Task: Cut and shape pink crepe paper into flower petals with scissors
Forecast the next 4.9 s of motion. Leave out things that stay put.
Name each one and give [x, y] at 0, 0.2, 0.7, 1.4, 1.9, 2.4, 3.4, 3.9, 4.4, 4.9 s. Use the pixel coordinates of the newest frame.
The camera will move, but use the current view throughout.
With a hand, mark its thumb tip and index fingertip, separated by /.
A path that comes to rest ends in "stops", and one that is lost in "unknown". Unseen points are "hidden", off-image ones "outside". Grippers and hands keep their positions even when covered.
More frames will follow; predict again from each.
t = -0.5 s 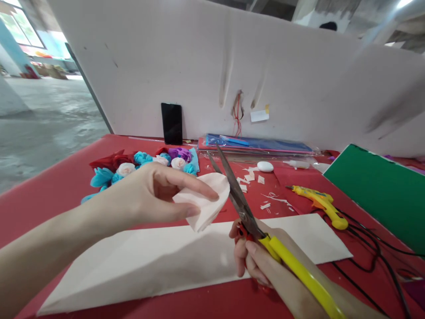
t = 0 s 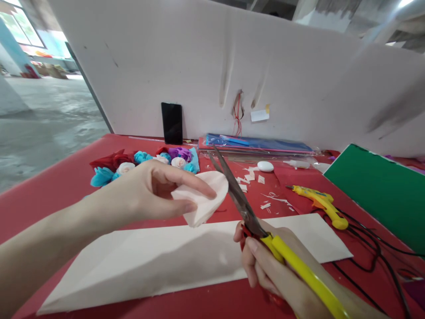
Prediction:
scissors with red and yellow handles: hidden [274, 202] [271, 198] [282, 197] [271, 200] [259, 221] [243, 251] stops
stack of pale pink crepe paper petals: hidden hidden [226, 211] [233, 213] [224, 238] [189, 192] [188, 193] [188, 193] [187, 187] [190, 191]

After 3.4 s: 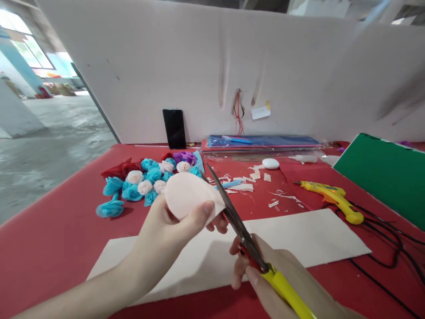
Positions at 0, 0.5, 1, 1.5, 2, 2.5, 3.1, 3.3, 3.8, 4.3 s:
scissors with red and yellow handles: [252, 252] [252, 251] [252, 254] [251, 252] [251, 253] [249, 250] [258, 230] [257, 217] [258, 210] [259, 212]
stack of pale pink crepe paper petals: [193, 198] [193, 197] [192, 192] [195, 195] [198, 198] [202, 200] [200, 200] [190, 194] [183, 194] [183, 195]
left hand: [217, 199]/[219, 214] [217, 200]/[218, 216] [214, 198]/[215, 209] [216, 199]/[219, 214] [218, 204]/[222, 220] [222, 206]/[226, 224] [220, 199]/[221, 211] [211, 189]/[215, 202] [205, 189]/[213, 188] [204, 191]/[211, 192]
right hand: [238, 276]/[230, 259] [237, 263]/[235, 270] [237, 271]/[231, 270] [241, 245]/[232, 267] [231, 259]/[230, 265] [231, 266]/[230, 267] [243, 239]/[240, 235] [253, 230]/[250, 206] [266, 222]/[266, 189] [261, 221]/[265, 193]

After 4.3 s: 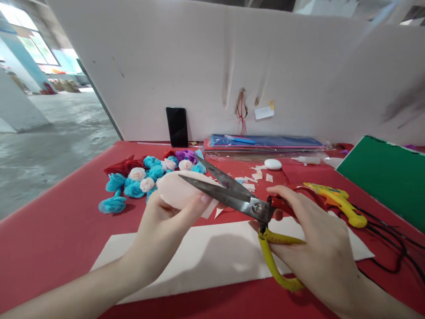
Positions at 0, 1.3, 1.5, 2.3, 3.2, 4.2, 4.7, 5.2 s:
scissors with red and yellow handles: [262, 212] [263, 208] [262, 209] [261, 213] [272, 197] [286, 215] [285, 215] [276, 216]
stack of pale pink crepe paper petals: [187, 193] [189, 195] [190, 196] [192, 195] [197, 193] [233, 249] [235, 235] [243, 236]
left hand: [208, 189]/[214, 190] [216, 193]/[219, 187] [213, 195]/[216, 188] [218, 193]/[214, 199] [216, 191]/[220, 198] [247, 245]/[267, 248] [239, 232]/[251, 235] [244, 232]/[246, 240]
right hand: [264, 222]/[268, 193] [249, 226]/[274, 181] [250, 225]/[270, 184] [253, 228]/[267, 199] [260, 208]/[263, 240] [248, 232]/[259, 215] [253, 228]/[261, 214] [249, 237]/[259, 213]

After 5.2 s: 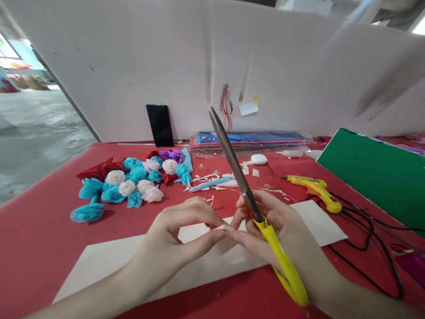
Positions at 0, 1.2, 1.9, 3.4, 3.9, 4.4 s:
scissors with red and yellow handles: [254, 209] [269, 184] [273, 186] hidden hidden [235, 233]
stack of pale pink crepe paper petals: [222, 232] [225, 224] [225, 221] [180, 170] [181, 171] [187, 177]
left hand: [223, 228]/[226, 236] [200, 247]/[214, 246] [212, 212]/[224, 210] [181, 174]/[172, 193] [183, 175]/[172, 198] [192, 183]/[179, 212]
right hand: [228, 233]/[237, 208] [238, 207]/[246, 204] [238, 214]/[250, 203] unknown

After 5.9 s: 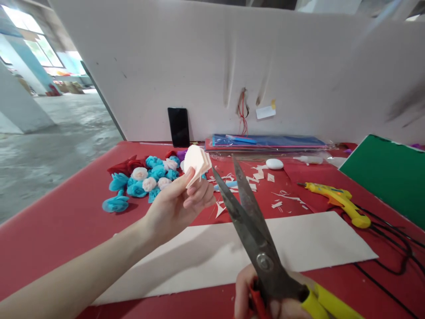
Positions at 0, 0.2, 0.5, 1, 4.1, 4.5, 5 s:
scissors with red and yellow handles: hidden hidden hidden [262, 265] [260, 249] stops
stack of pale pink crepe paper petals: [197, 164] [199, 165] [200, 166] [206, 175] [220, 223] [240, 245] [243, 262]
left hand: [208, 175]/[189, 197] [208, 172]/[192, 199] [207, 172]/[193, 202] [212, 181]/[202, 214] [234, 229]/[230, 251] [256, 257]/[242, 305] unknown

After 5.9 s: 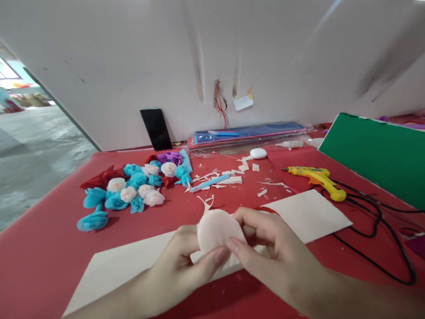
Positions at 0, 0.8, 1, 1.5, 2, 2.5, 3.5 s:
stack of pale pink crepe paper petals: [219, 235] [215, 233] [218, 254] [213, 280] [216, 274] [216, 242] [174, 184]
left hand: [230, 247]/[222, 278] [219, 236]/[210, 269] [229, 265]/[221, 295] [227, 263]/[225, 281] [232, 259]/[228, 262] [218, 247]/[227, 271] [176, 196]/[146, 228]
right hand: [224, 238]/[232, 251] [226, 230]/[233, 241] [229, 250]/[226, 251] [227, 275]/[217, 267] [231, 259]/[226, 269] [223, 247]/[237, 253] [263, 243]/[228, 229]

